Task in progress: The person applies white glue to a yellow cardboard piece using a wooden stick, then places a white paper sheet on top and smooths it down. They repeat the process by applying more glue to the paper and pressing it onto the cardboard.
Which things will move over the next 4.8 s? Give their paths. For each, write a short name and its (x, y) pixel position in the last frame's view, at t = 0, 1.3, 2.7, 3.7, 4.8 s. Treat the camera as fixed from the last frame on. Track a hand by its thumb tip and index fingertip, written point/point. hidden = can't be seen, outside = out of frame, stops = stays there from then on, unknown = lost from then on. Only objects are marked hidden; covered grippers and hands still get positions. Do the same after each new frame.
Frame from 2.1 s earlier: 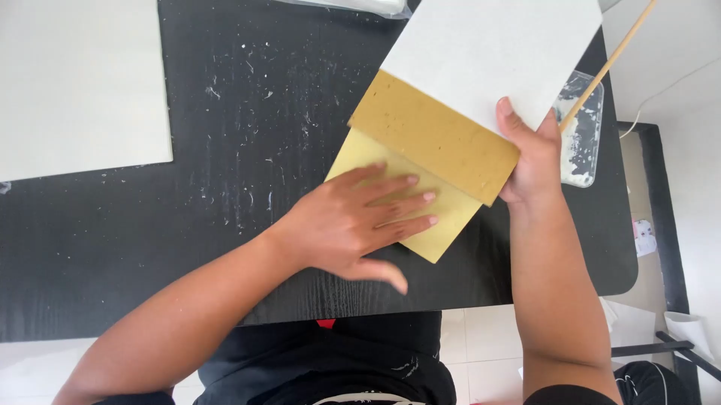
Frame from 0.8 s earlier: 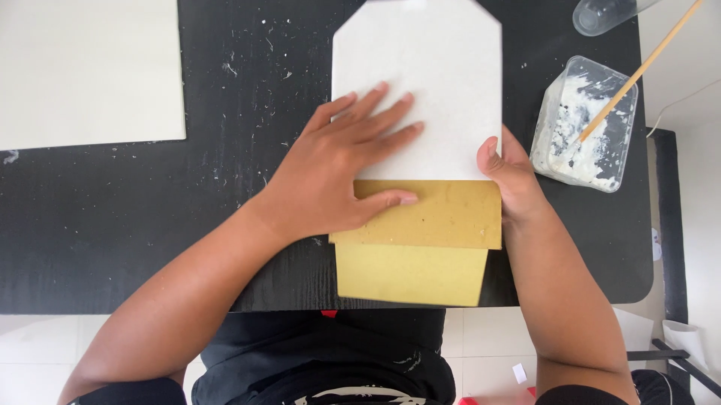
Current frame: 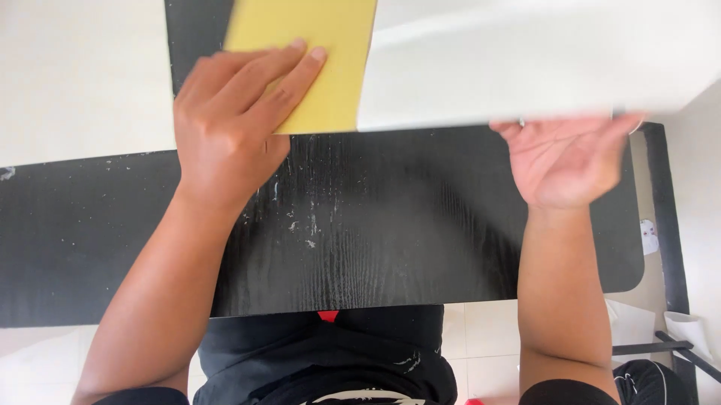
yellow cardboard template: (315, 51) (286, 60) (440, 170) (388, 233) (386, 246)
white folded paper bag: (524, 58) (473, 65) (552, 73) (402, 94) (378, 112)
left hand: (242, 99)/(316, 55) (223, 37)/(224, 26) (365, 197)/(401, 179) (396, 171)/(388, 118) (379, 165)/(377, 86)
right hand: (629, 118)/(576, 59) (543, 71)/(553, 98) (599, 103)/(562, 77) (466, 136)/(397, 129) (425, 210)/(412, 167)

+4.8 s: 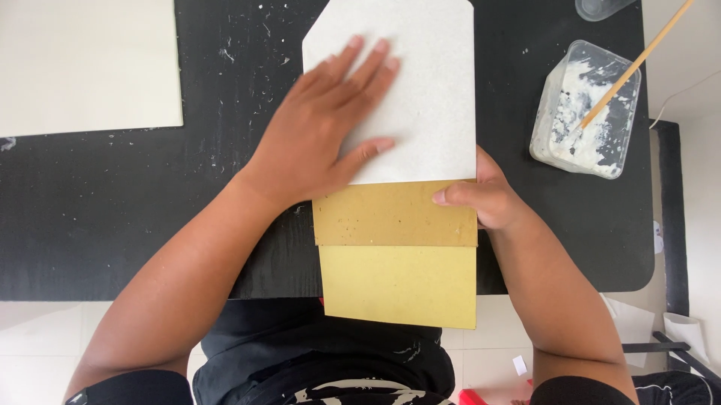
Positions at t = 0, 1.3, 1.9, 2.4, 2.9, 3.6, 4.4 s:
yellow cardboard template: (397, 231) (393, 232) (412, 175) (400, 181) (408, 192) (420, 237) (430, 223)
white folded paper bag: (394, 90) (369, 93) (427, 50) (413, 48) (419, 61) (416, 119) (424, 106)
wooden glue stick: (633, 68) (633, 68) (652, 64) (645, 67) outside (597, 274) (532, 255)
left hand: (395, 145)/(397, 60) (325, 51)/(321, 45) (392, 136)/(397, 105) (387, 137)/(384, 108) (402, 151)/(390, 122) (408, 201)/(409, 134) (420, 167)/(426, 141)
right hand: (437, 195)/(426, 151) (433, 196)/(453, 191) (702, 57)/(660, 51) (645, 50)/(642, 61) outside (593, 272)/(591, 258) (511, 245)/(486, 222)

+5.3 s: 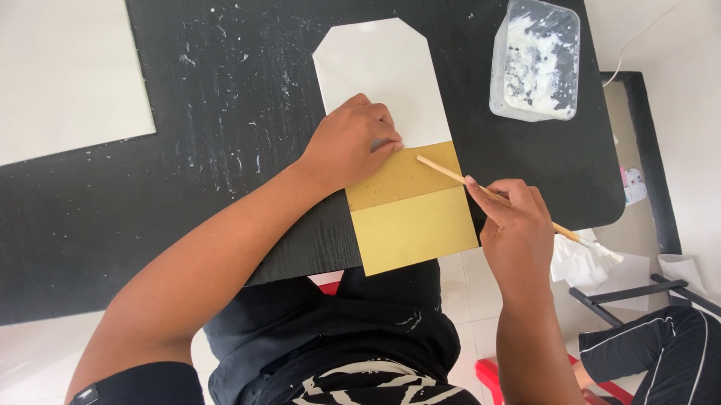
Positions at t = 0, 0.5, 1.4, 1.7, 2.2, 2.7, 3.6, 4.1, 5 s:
yellow cardboard template: (408, 194) (408, 194) (408, 194) (408, 194) (408, 194) (404, 193) (406, 202) (407, 200) (420, 183)
white folded paper bag: (381, 84) (381, 84) (381, 84) (381, 84) (381, 84) (369, 80) (394, 94) (390, 91) (390, 77)
wooden glue stick: (518, 208) (509, 192) (505, 197) (487, 197) (486, 191) (438, 160) (450, 172) (451, 182) (448, 176)
left hand: (394, 146)/(394, 144) (396, 143)/(395, 144) (393, 146)/(395, 144) (391, 143)/(391, 146) (395, 143)/(391, 147) (396, 146)/(393, 149) (413, 157)/(403, 128) (408, 159)/(398, 130) (421, 177)/(408, 161)
right hand: (499, 203)/(469, 185) (480, 182)/(452, 175) (485, 184)/(456, 170) (450, 173)/(443, 165) (477, 189)/(479, 182) (441, 164)/(442, 159) (464, 189)/(462, 180) (461, 197)/(460, 188) (463, 203)/(462, 189)

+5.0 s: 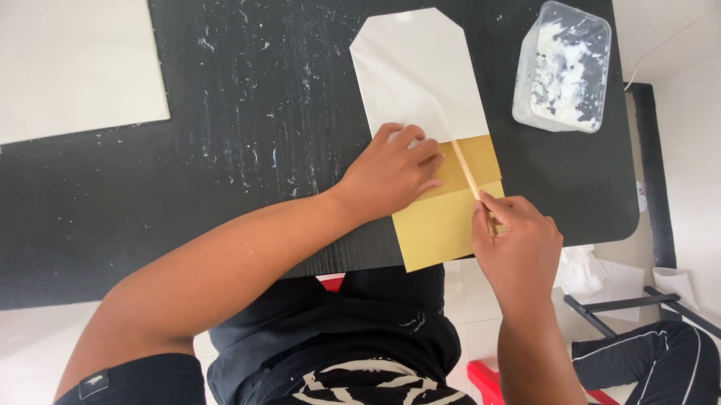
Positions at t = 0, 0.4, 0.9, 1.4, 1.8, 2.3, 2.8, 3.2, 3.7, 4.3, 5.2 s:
white folded paper bag: (417, 77) (417, 76) (411, 73) (411, 73) (411, 73) (411, 73) (415, 76) (419, 76) (419, 76) (416, 74) (456, 65)
wooden glue stick: (471, 182) (466, 177) (455, 163) (471, 159) (439, 149) (461, 143) (522, 188) (654, 134) (643, 28) (616, 20) outside
left hand: (441, 181)/(427, 164) (441, 183)/(425, 169) (440, 182)/(423, 168) (440, 181)/(427, 168) (437, 181)/(424, 169) (430, 175)/(414, 180) (423, 170)/(413, 184) (429, 164)/(407, 189) (420, 158)/(408, 185) (428, 153)/(420, 114) (402, 98)/(395, 57)
right hand: (482, 210)/(482, 196) (476, 201)/(473, 190) (464, 185)/(463, 174) (477, 180)/(477, 167) (450, 167)/(441, 156) (465, 158)/(462, 146) (529, 197)/(511, 186) (672, 145)/(655, 108) (686, 8)/outside outside (481, 153)/(528, 92)

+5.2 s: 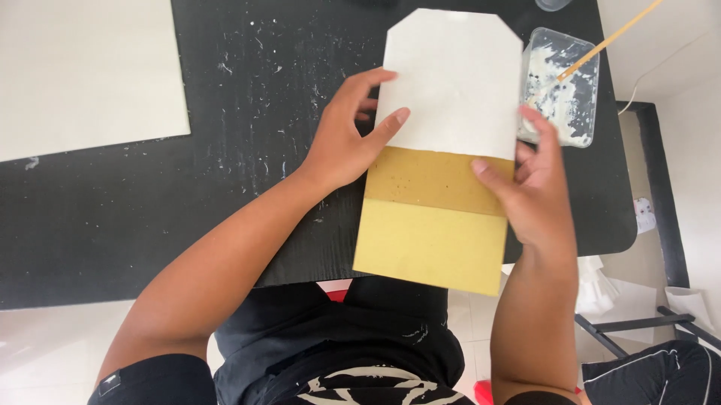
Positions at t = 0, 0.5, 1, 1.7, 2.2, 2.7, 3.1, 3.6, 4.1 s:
yellow cardboard template: (435, 206) (415, 114) (213, 7) (202, 8) (118, 2) (132, 13) (139, 14) (155, 13) (221, 13)
white folded paper bag: (451, 84) outside (408, 24) (406, 23) (449, 13) outside outside outside outside
left hand: (402, 113)/(396, 78) (362, 90)/(356, 45) (321, 47)/(317, 24) (212, 2)/outside outside outside outside outside (165, 1)/outside
right hand: (476, 163)/(519, 109) outside (463, 21)/(464, 6) (489, 19)/(490, 33) (522, 15)/(526, 16) outside (465, 14)/outside (460, 19)/(473, 0) (423, 18)/(378, 40)

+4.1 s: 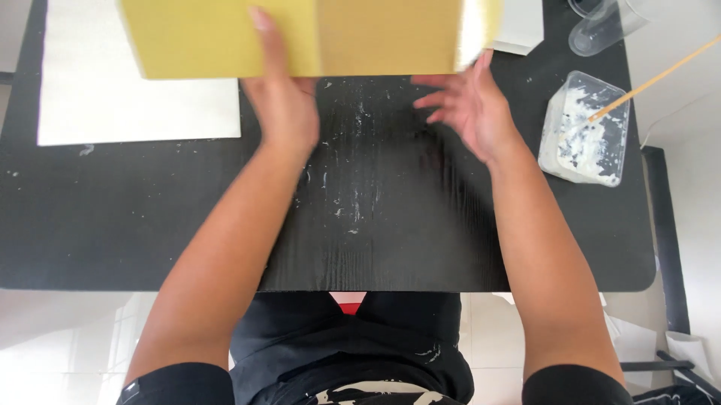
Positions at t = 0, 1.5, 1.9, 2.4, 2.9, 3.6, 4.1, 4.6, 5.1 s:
yellow cardboard template: (315, 36) (420, 229) stops
white paper sheet: (118, 90) (90, 30) (67, 21) outside outside (119, 49) (393, 79) (416, 99) (416, 113)
left hand: (263, 21)/(247, 3) (205, 105)/(208, 103) (194, 111)/(186, 91) (154, 90)/(175, 84) (68, 57)/(91, 61) outside outside/(162, 2) (286, 12)/(279, 5) (316, 26)/(308, 33)
right hand: (482, 55)/(432, 69) (333, 62)/(353, 4) outside outside outside (312, 54)/(313, 45) (592, 23)/outside (523, 103)/(498, 82) (497, 114)/(499, 77)

